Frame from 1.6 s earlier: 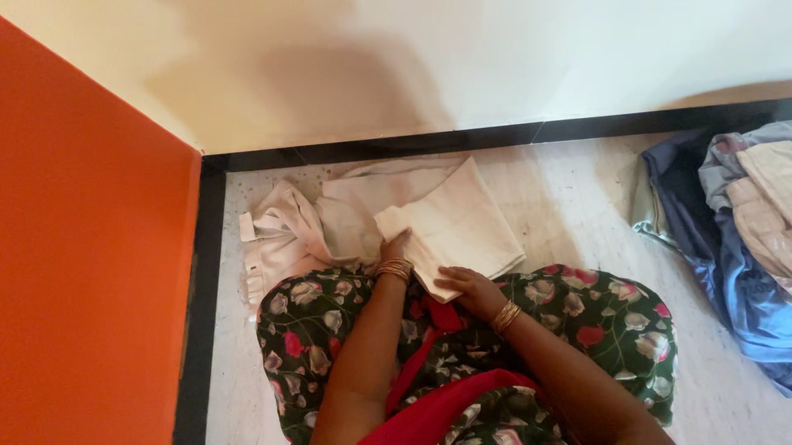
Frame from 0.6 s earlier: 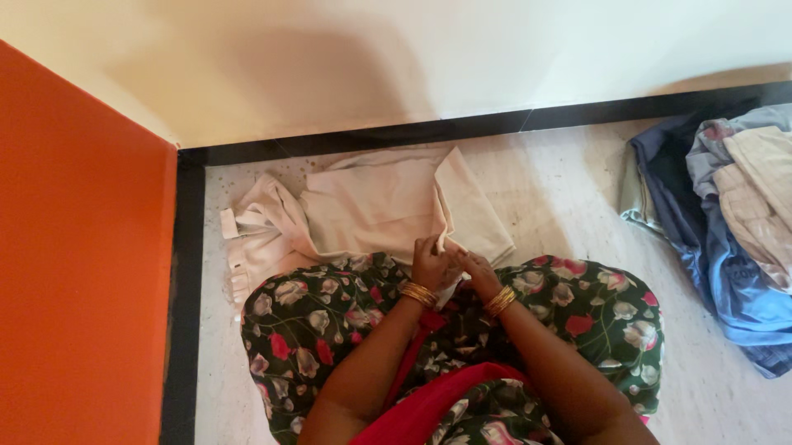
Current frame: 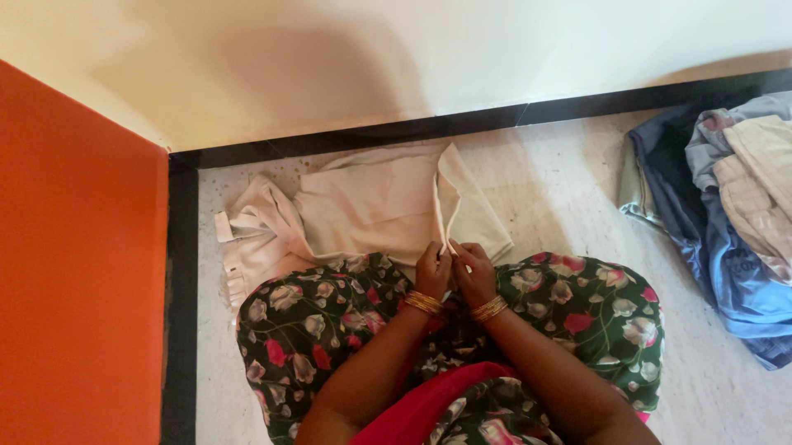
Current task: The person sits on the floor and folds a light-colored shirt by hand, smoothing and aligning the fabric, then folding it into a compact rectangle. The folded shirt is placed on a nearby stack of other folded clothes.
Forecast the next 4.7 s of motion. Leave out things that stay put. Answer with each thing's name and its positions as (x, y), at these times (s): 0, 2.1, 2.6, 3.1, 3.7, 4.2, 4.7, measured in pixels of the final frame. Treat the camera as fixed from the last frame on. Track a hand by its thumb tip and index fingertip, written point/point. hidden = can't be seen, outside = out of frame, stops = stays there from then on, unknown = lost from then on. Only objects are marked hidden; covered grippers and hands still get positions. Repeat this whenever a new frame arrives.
cream trousers: (371, 206) (469, 227) (468, 230) (460, 234) (368, 232) (439, 221) (515, 182)
left hand: (447, 250)/(447, 250) (361, 207)/(360, 198) (355, 214)/(352, 210) (351, 210)/(346, 211) (442, 216)/(436, 214) (419, 214)/(404, 198) (436, 177)/(435, 153)
right hand: (457, 255)/(452, 239) outside (756, 214)/(763, 205) (726, 210)/(737, 197) (445, 237)/(449, 195) (500, 197)/(496, 191) (674, 87)/(667, 77)

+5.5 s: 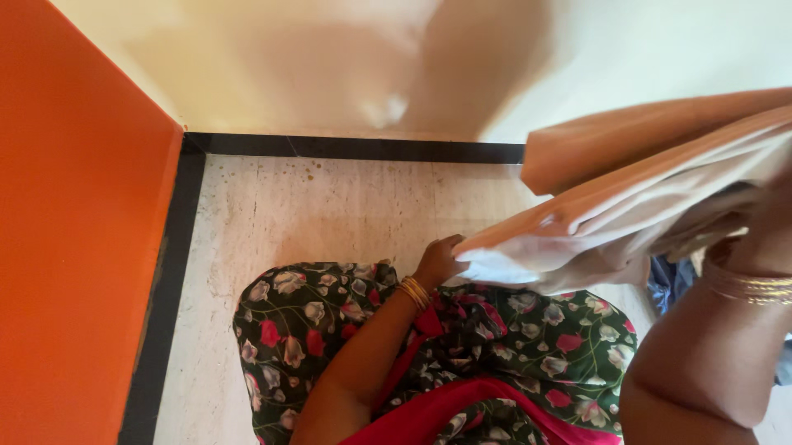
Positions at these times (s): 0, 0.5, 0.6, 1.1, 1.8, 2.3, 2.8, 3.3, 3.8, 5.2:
cream trousers: (625, 198) (535, 155) (529, 133) (472, 228) (440, 211) (455, 208) (439, 210) (420, 213) (418, 217) (383, 218)
left hand: (468, 263)/(466, 242) (355, 144)/(345, 126) (336, 134)/(328, 115) (295, 175)/(286, 156) (345, 230)/(338, 205) (335, 231)/(328, 196) (289, 235)/(265, 215) (325, 220)/(308, 207) (447, 307)/(457, 280) (434, 244)/(429, 254)
right hand: (749, 156)/(736, 141) (728, 151)/(728, 144) (720, 156)/(718, 146) (661, 185)/(658, 174) (658, 160)/(661, 153) (702, 170)/(701, 165) (672, 180)/(672, 169) (641, 171)/(645, 164) (608, 248)/(611, 250) (504, 234)/(503, 226)

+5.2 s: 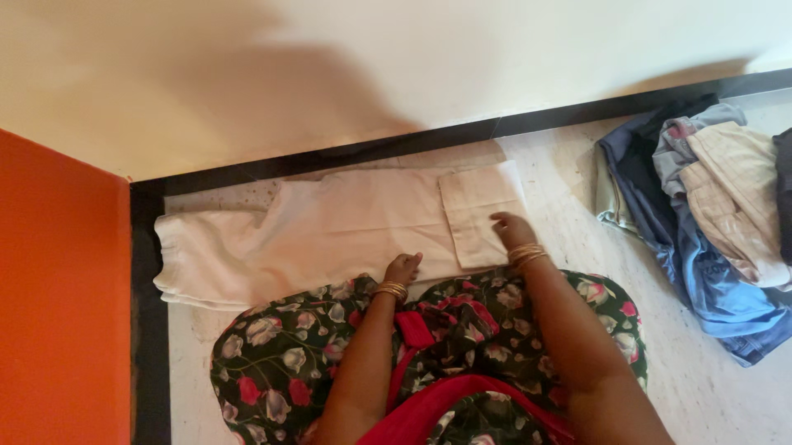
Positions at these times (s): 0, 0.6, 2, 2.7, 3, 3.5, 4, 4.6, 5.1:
left hand: (423, 250)/(419, 260) (428, 274)/(412, 254) (412, 242)/(413, 250) (418, 244)/(423, 252) (408, 240)/(418, 250) (438, 236)/(430, 241) (423, 229)/(426, 227) (427, 261)/(419, 262) (433, 276)/(421, 251)
right hand: (495, 228)/(493, 218) (533, 220)/(543, 215) (449, 251)/(435, 233) (440, 242)/(435, 227) (426, 258)/(422, 234) (473, 233)/(470, 229) (484, 241)/(470, 233) (499, 253)/(508, 253) (429, 253)/(439, 227)

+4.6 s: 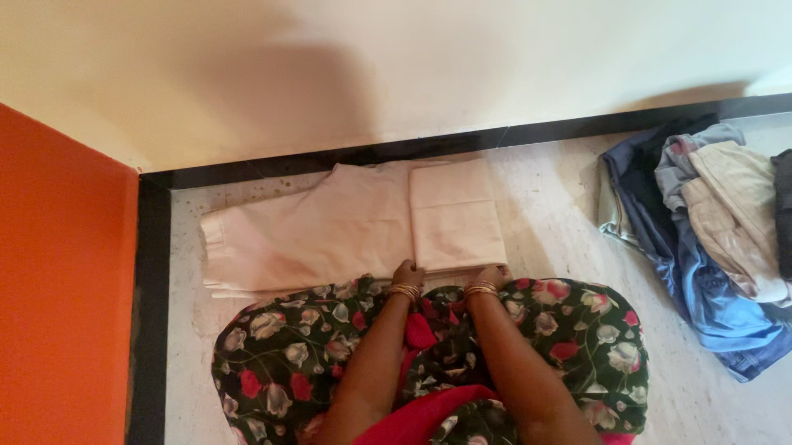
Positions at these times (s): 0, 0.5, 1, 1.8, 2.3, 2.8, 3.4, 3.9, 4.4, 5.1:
cream trousers: (364, 224) (357, 227) (357, 227) (354, 227) (385, 222) (405, 223) (399, 222) (467, 211) (434, 212) (432, 222)
left hand: (425, 265)/(418, 267) (431, 281)/(420, 255) (287, 209)/(274, 200) (223, 264)/(211, 282) (312, 216)/(299, 206) (405, 264)/(389, 244) (329, 244)/(305, 251) (403, 243)/(377, 230) (395, 239)/(393, 247) (391, 230)/(384, 237)
right hand: (498, 260)/(506, 260) (428, 258)/(439, 232) (410, 259)/(415, 231) (381, 257)/(377, 245) (423, 254)/(420, 244) (421, 259)/(420, 248) (479, 239)/(499, 234) (545, 219)/(549, 218) (424, 235)/(425, 227) (398, 290)/(400, 285)

